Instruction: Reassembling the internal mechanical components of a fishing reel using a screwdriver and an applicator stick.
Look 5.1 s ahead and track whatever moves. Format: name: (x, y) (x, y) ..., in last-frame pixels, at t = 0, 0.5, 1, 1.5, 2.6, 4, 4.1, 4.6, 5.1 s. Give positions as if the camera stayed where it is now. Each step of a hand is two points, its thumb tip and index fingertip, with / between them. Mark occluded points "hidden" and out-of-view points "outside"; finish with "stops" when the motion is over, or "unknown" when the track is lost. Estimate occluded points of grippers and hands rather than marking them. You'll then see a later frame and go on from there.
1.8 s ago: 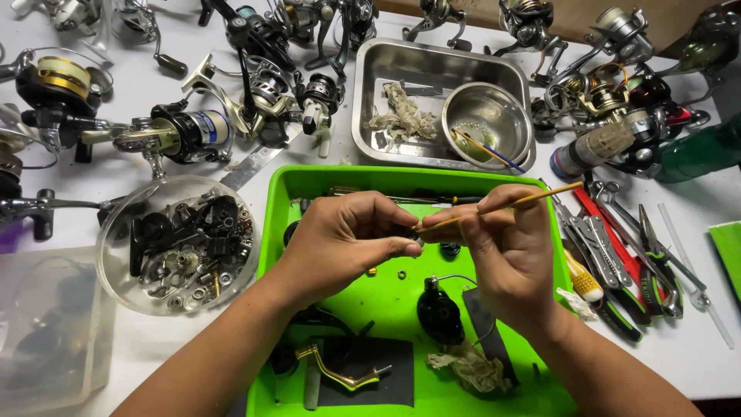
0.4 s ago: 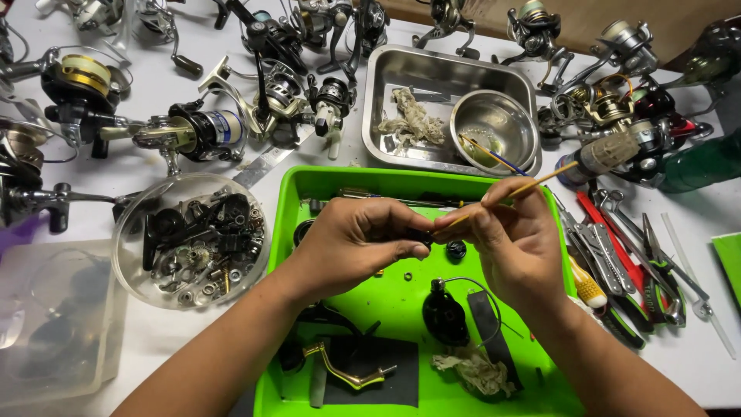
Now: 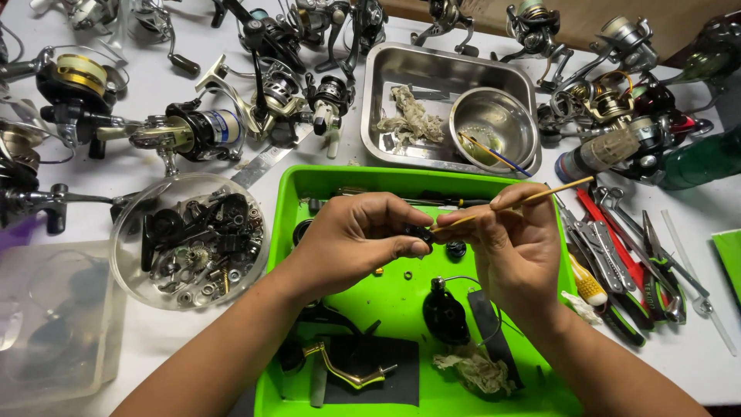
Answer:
yellow applicator stick: (513, 204) (511, 204) (492, 204) (490, 188) (518, 252) (518, 239) (517, 242) (510, 244) (492, 260)
left hand: (423, 247)/(431, 223) (425, 249)/(433, 226) (420, 242)/(429, 227) (426, 253)/(430, 229) (419, 235)/(425, 218) stops
right hand: (487, 219)/(496, 205) (492, 216)/(501, 204) (453, 224)/(461, 214) (457, 212)/(462, 206) (465, 242)/(475, 244) (467, 230)/(474, 230) (467, 230)/(476, 231) (465, 236)/(474, 237) (455, 241)/(459, 248)

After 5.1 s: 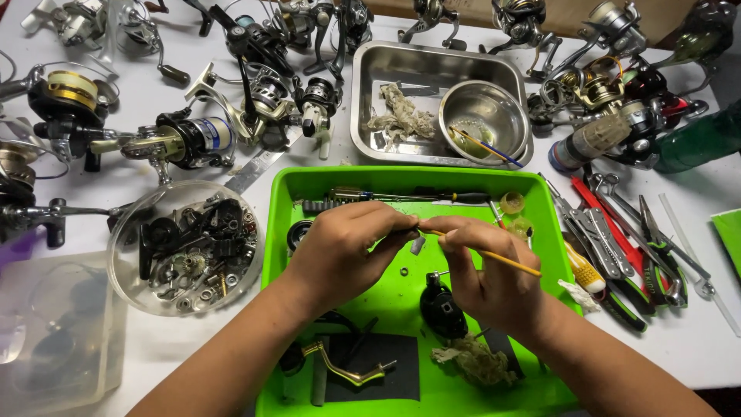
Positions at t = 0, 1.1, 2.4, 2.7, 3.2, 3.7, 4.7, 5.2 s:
yellow applicator stick: (480, 251) (483, 231) (514, 229) (496, 265) (499, 215) (498, 217) (474, 239) (476, 253)
small black reel part: (413, 231) (410, 224) (418, 230) (417, 229) (416, 230) (405, 206) stops
left hand: (407, 229)/(418, 227) (406, 223)/(416, 218) (409, 229)/(424, 227) (411, 229)/(423, 228) (412, 229)/(424, 224) (401, 213)/(411, 191) (399, 221)/(413, 201) (402, 218)/(415, 197)
right hand: (444, 234)/(447, 241) (436, 224)/(445, 221) (472, 227)/(480, 225) (442, 241)/(455, 246) (455, 223)/(464, 221) (458, 217)/(463, 213) (431, 222)/(433, 227) (435, 230)/(437, 236)

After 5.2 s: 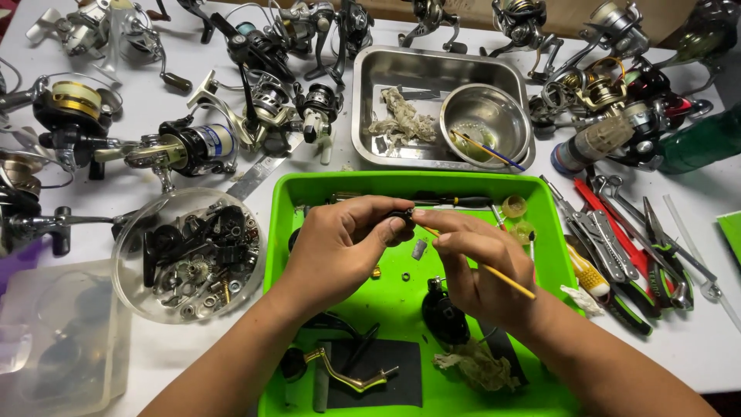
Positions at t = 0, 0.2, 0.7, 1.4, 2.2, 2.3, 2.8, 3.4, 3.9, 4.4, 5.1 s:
yellow applicator stick: (476, 261) (480, 256) (483, 239) (483, 252) (500, 223) (518, 204) (606, 124) (524, 114) (535, 160) (584, 97) (559, 127)
small black reel part: (405, 217) (406, 216) (405, 218) (406, 217) (397, 207) (396, 205) (409, 161) (468, 81) (457, 83) (476, 106) (480, 120)
blue-handled brush: (494, 153) (494, 153) (494, 153) (494, 153) (494, 153) (494, 153) (494, 153) (494, 153) (498, 154) (527, 115) (525, 126)
left hand: (402, 225)/(415, 204) (401, 224)/(416, 205) (399, 221)/(414, 202) (399, 227)/(409, 208) (393, 215)/(403, 196) (392, 213)/(402, 193) (407, 176)/(408, 162) (462, 88)/(464, 71) (448, 89)/(454, 76) (465, 109)/(474, 98) (469, 123)/(478, 113)
right hand: (434, 238)/(437, 243) (435, 237)/(438, 244) (440, 229)/(441, 231) (439, 236)/(441, 237) (456, 222)/(463, 218) (480, 209)/(488, 204) (571, 139)/(575, 129) (534, 128)/(514, 129) (535, 164)/(531, 162) (568, 111)/(564, 101) (544, 123)/(542, 115)

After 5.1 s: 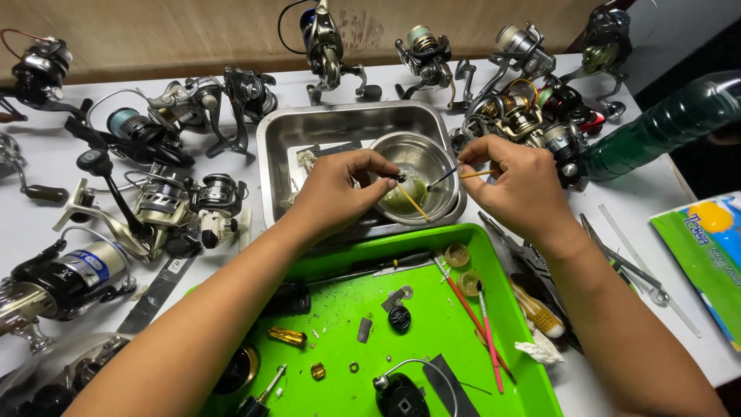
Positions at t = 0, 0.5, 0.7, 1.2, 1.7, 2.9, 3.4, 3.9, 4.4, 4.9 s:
yellow applicator stick: (480, 174) (536, 174) (529, 184) (521, 189) (502, 178) (473, 197) (503, 208) (483, 218) (486, 191) (619, 218)
small black reel part: (399, 177) (401, 179) (403, 179) (403, 180) (399, 180) (390, 173) (391, 172) (393, 175) (391, 168) (378, 227)
blue-handled brush: (447, 175) (453, 161) (447, 170) (442, 173) (454, 163) (446, 183) (437, 177) (429, 181) (448, 173) (417, 209)
left hand: (388, 182)/(396, 170) (394, 186)/(397, 178) (394, 187)/(397, 179) (395, 188)/(398, 180) (392, 184)/(397, 176) (380, 177)/(387, 163) (379, 176)/(386, 163) (382, 181)/(389, 167) (376, 170)/(386, 157) (368, 230)/(377, 218)
right hand: (465, 171)/(460, 163) (487, 154)/(493, 149) (479, 163)/(486, 161) (473, 167)/(480, 166) (479, 164)/(477, 162) (459, 180)/(459, 180) (465, 178)/(466, 177) (453, 180)/(451, 178) (466, 174)/(469, 173) (627, 207)/(527, 205)

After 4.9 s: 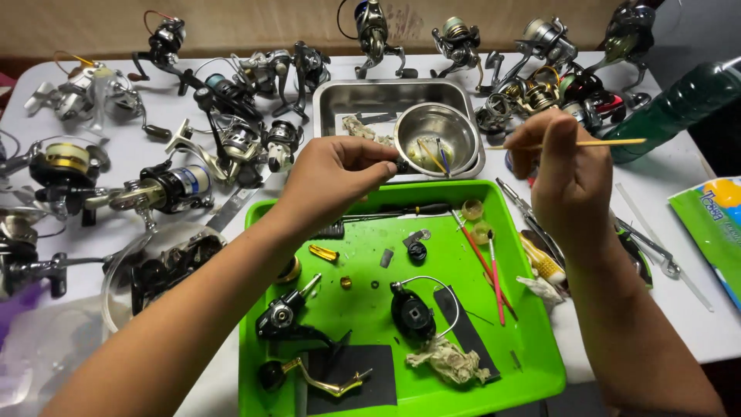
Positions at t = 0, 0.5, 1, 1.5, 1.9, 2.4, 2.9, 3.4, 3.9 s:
yellow applicator stick: (567, 145) (466, 241) (417, 260) (412, 224) (410, 236) (414, 228) (410, 233) (416, 226) (416, 222)
small black reel part: (401, 166) (366, 217) (365, 234) (361, 234) (362, 233) (362, 233) (363, 235) (359, 237) (358, 238)
left hand: (393, 165)/(401, 160) (361, 228)/(363, 215) (359, 242)/(361, 229) (352, 242)/(358, 237) stops
right hand: (564, 125)/(510, 148) (412, 236)/(409, 221) (385, 246)/(372, 245) (376, 232)/(370, 234) (376, 236)/(370, 235) (382, 234)/(376, 231) (381, 235)/(370, 236) (377, 236)/(372, 231) (380, 236)/(379, 227)

